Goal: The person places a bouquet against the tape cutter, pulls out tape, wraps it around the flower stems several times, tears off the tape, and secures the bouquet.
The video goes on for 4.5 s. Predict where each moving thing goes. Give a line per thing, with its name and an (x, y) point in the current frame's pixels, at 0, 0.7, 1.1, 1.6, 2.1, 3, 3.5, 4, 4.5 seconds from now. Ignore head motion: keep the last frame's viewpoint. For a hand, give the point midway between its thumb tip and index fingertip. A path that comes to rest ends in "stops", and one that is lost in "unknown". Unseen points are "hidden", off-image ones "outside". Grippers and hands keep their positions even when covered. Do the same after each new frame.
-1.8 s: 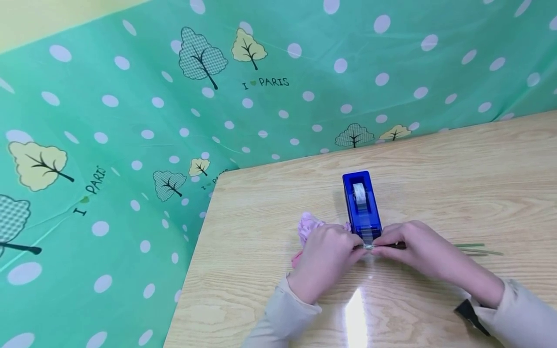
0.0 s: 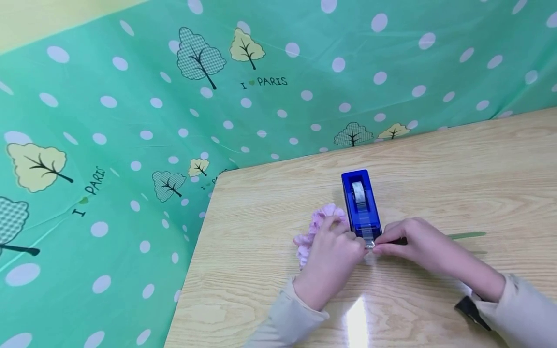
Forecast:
pink and purple flower bouquet: (370, 246) (371, 245) (369, 246) (368, 245) (370, 244) (370, 246) (372, 244) (354, 230) (332, 209)
left hand: (357, 249) (364, 254) (361, 255) (361, 253) (363, 252) (365, 253) (364, 251) (346, 239) (324, 217)
right hand: (371, 252) (374, 254) (369, 250) (365, 241) (367, 241) (375, 248) (379, 242) (370, 221) (336, 220)

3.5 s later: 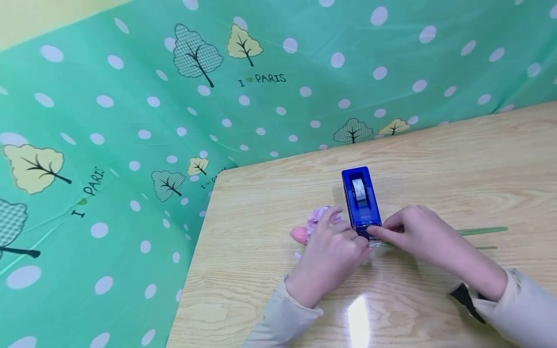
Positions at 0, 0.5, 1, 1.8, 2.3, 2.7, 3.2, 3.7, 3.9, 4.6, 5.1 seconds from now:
pink and purple flower bouquet: (372, 242) (354, 228) (331, 207) (324, 198) (326, 199) (330, 202) (332, 203) (335, 201) (336, 201) (332, 200) (327, 202)
left hand: (364, 249) (347, 237) (324, 215) (314, 205) (318, 206) (317, 209) (319, 204) (321, 206) (324, 205) (321, 203) (313, 206)
right hand: (379, 239) (370, 219) (336, 218) (323, 211) (326, 215) (330, 215) (329, 212) (331, 212) (331, 209) (331, 203) (343, 190)

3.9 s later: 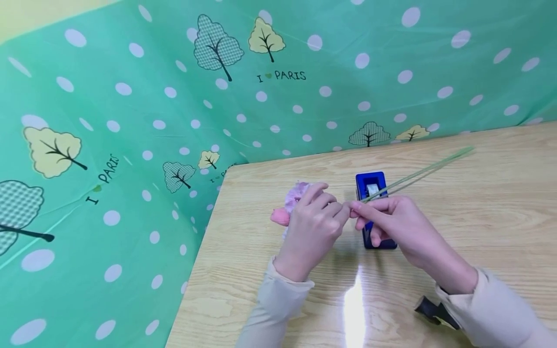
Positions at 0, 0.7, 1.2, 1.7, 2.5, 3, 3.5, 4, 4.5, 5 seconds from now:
pink and purple flower bouquet: (355, 205) (351, 204) (344, 206) (339, 211) (336, 208) (340, 187) (329, 191) (329, 195) (309, 187) (293, 185)
left hand: (342, 209) (339, 206) (330, 208) (326, 211) (326, 203) (342, 202) (341, 203) (339, 205) (317, 192) (298, 191)
right hand: (350, 214) (349, 207) (363, 195) (362, 215) (359, 221) (360, 212) (345, 215) (334, 223) (324, 233) (298, 239)

